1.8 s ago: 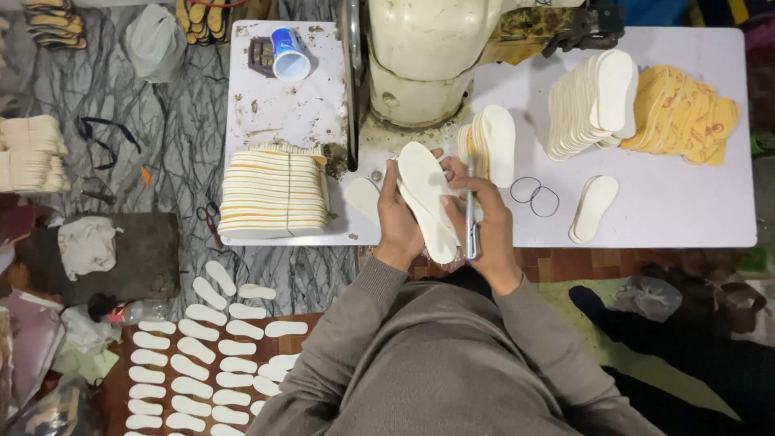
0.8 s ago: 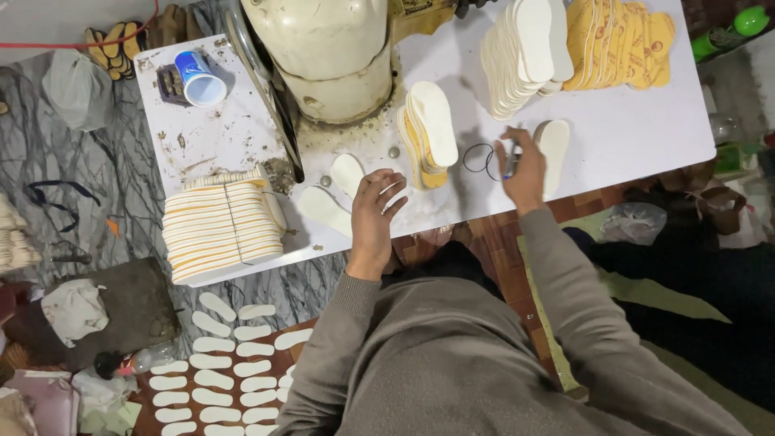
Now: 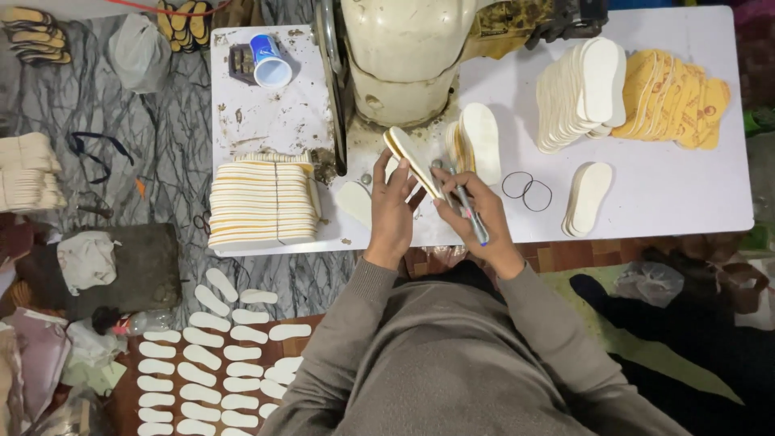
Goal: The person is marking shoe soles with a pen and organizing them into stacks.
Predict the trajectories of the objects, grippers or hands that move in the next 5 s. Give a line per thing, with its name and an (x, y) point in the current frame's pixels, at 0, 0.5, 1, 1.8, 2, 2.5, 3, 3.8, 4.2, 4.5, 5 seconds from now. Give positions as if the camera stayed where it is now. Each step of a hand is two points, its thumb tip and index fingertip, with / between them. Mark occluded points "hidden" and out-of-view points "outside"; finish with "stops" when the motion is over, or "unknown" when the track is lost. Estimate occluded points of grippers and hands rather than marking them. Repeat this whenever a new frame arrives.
silver pen with blue tip: (471, 214) (460, 224) (469, 207) (469, 231) (468, 229) (475, 223) (494, 226) (477, 239) (483, 227) (483, 233) (439, 242)
pair of white, yellow-backed soles: (414, 165) (402, 199) (415, 207) (409, 211) (408, 211) (411, 215) (412, 216) (416, 215) (418, 215) (416, 214) (397, 213)
left hand: (405, 159)/(395, 147) (353, 173)/(397, 152) (378, 173)/(428, 160) (372, 178)/(423, 166) (370, 179)/(421, 167) (374, 180)/(425, 168) (367, 177)/(419, 162) (401, 191)/(413, 173) (400, 191)/(410, 172) (399, 189)/(409, 169) (354, 186)/(385, 170)
right hand: (428, 200)/(440, 191) (421, 205)/(428, 195) (425, 195)/(414, 196) (410, 222)/(422, 226) (413, 223)/(422, 225) (422, 210)/(436, 212) (440, 213)/(454, 219) (419, 221)/(433, 229) (427, 216)/(443, 221) (424, 220)/(439, 225) (406, 236)/(406, 217)

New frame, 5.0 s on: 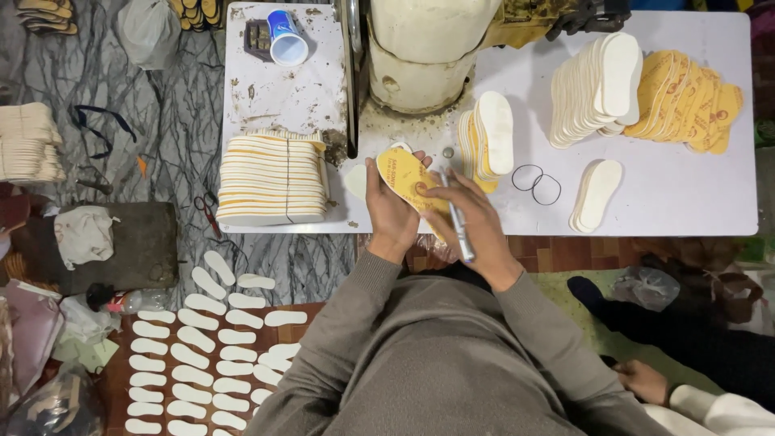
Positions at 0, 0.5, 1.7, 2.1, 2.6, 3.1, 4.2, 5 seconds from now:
silver pen with blue tip: (457, 220) (443, 217) (497, 152) (496, 183) (488, 198) (480, 180) (482, 198) (490, 205)
pair of white, yellow-backed soles: (414, 190) (408, 195) (528, 130) stops
pair of white, yellow-backed soles: (495, 131) (495, 131) (497, 118) (441, 138) (420, 168) (428, 190) (421, 194) (433, 184)
left hand: (371, 162)/(402, 150) (370, 168)/(402, 156) (414, 166)/(435, 166) (426, 149)/(417, 140) (381, 151)/(401, 135) (387, 152)/(429, 135) (388, 158)/(425, 138) (416, 162)/(423, 158)
right hand: (423, 213)/(424, 193) (416, 216)/(422, 205) (482, 150)/(495, 136) (454, 172)/(468, 160) (447, 176)/(457, 175) (448, 164)/(437, 176) (428, 197)/(438, 196) (436, 196)/(447, 196)

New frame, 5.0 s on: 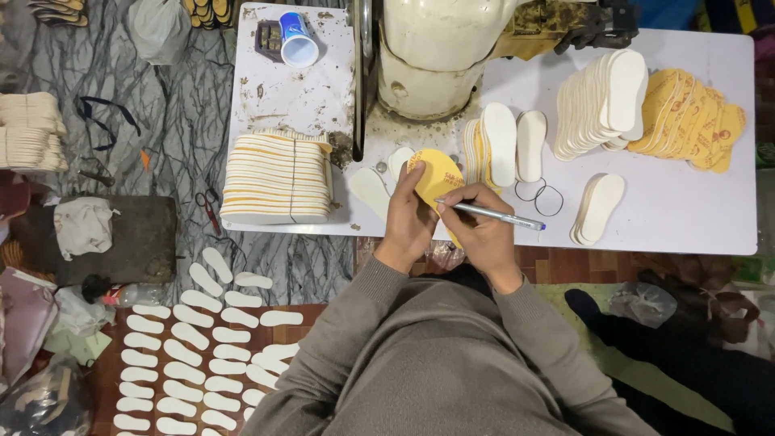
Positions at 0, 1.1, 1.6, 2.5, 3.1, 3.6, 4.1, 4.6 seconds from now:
silver pen with blue tip: (494, 214) (504, 211) (495, 221) (532, 187) (513, 156) (515, 188) (501, 196) (506, 180)
pair of white, yellow-backed soles: (437, 191) (436, 193) (432, 195) (531, 143) stops
pair of white, yellow-backed soles: (499, 143) (499, 143) (499, 143) (499, 143) (506, 127) (462, 156) (438, 183) (452, 198)
left hand: (422, 168)/(429, 165) (419, 165)/(440, 156) (387, 157)/(429, 152) (425, 158)/(451, 157) (437, 169)/(459, 170) (463, 129)/(445, 120) (397, 144)/(445, 130) (422, 146)/(462, 140)
right hand: (441, 204)/(451, 204) (455, 196)/(462, 198) (462, 198)/(459, 194) (503, 176)/(512, 163) (496, 151)/(510, 136) (469, 177)/(482, 169) (465, 182)/(472, 172) (470, 167)/(456, 175)

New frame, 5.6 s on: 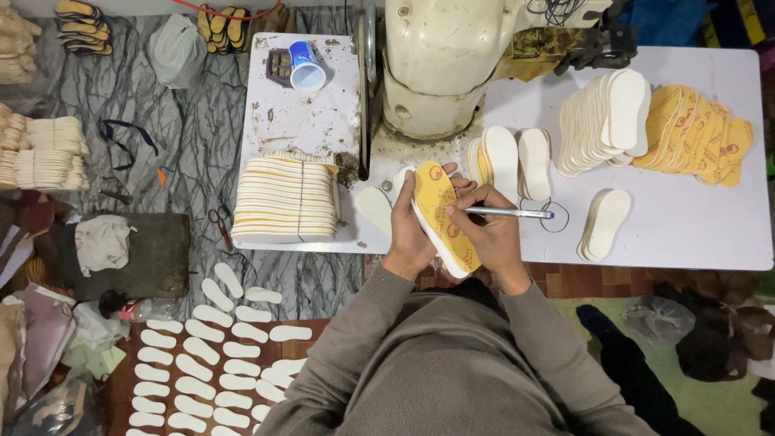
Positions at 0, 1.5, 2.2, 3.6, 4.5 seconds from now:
silver pen with blue tip: (503, 212) (511, 225) (500, 234) (582, 263) (682, 226)
pair of white, yellow-backed soles: (443, 218) (447, 228) (441, 226) (532, 226) (686, 200)
left hand: (408, 173)/(452, 162) (422, 184)/(451, 178) (416, 184)/(448, 178) (506, 186)/(539, 185) (538, 184)/(533, 157)
right hand: (447, 204)/(461, 207) (457, 216)/(472, 220) (441, 221)/(457, 224) (557, 240)/(571, 228) (672, 217)/(682, 217)

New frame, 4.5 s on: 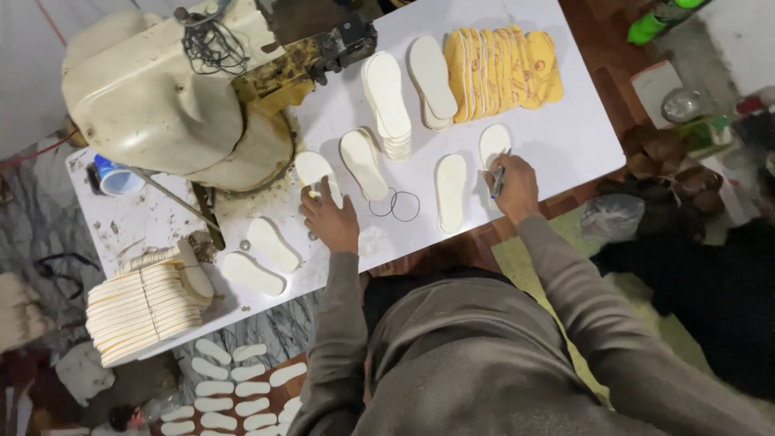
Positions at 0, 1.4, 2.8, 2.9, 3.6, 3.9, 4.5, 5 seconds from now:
silver pen with blue tip: (499, 177) (345, 230) (284, 261) (286, 260) (282, 274) (275, 267) (279, 276) (265, 284)
pair of white, yellow-backed soles: (494, 150) (480, 174) stops
pair of white, yellow-backed soles: (316, 176) (295, 226) (241, 290) (241, 292) (232, 297) (229, 294) (241, 274) (222, 287)
left hand: (346, 199)/(325, 180) (242, 237)/(245, 216) (175, 268)/(217, 226) (176, 270)/(219, 228) (175, 270)/(216, 230) (175, 267)/(215, 225) (207, 247)/(221, 230) (209, 257)/(222, 240)
right hand: (488, 171)/(495, 168) (325, 225)/(322, 224) (237, 277)/(250, 277) (240, 276)/(252, 273) (229, 283)/(241, 283) (226, 278)/(237, 277) (233, 278)/(243, 277) (223, 296)/(233, 294)

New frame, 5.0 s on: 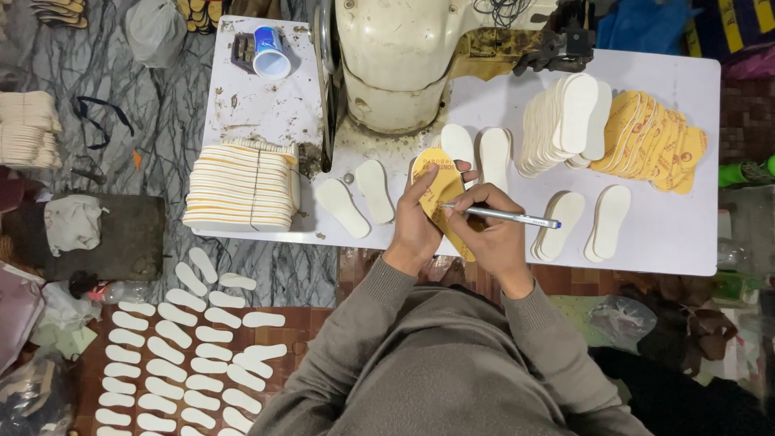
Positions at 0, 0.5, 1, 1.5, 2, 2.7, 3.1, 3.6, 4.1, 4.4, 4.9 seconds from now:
silver pen with blue tip: (504, 216) (510, 224) (513, 221) (543, 200) (563, 246) (640, 236) (619, 235) (536, 197) (517, 197) stops
pair of white, yellow-backed soles: (441, 200) (437, 199) (440, 200) (450, 205) (483, 205) (626, 206) (617, 206) (609, 218) stops
pair of white, yellow-backed soles: (457, 143) (457, 143) (457, 143) (457, 143) (457, 143) (457, 143) (459, 152) (465, 146) (456, 167) (449, 176) (436, 194)
left hand: (436, 168)/(444, 160) (433, 169)/(437, 159) (436, 169)/(440, 157) (418, 158)/(447, 154) (455, 158)/(489, 155) (494, 169)/(472, 146) (479, 188)/(455, 158) (482, 180)/(462, 158) (458, 181)/(454, 163) (423, 173)/(429, 149) (388, 156)/(442, 134)
right hand: (445, 208)/(461, 210) (453, 210)/(462, 215) (452, 206)/(466, 211) (509, 194)/(500, 189) (542, 220)/(543, 225) (629, 221)/(639, 216) (612, 225)/(614, 221) (513, 188)/(514, 182) (483, 187)/(492, 182) (480, 176)/(491, 173) (519, 164)/(469, 155)

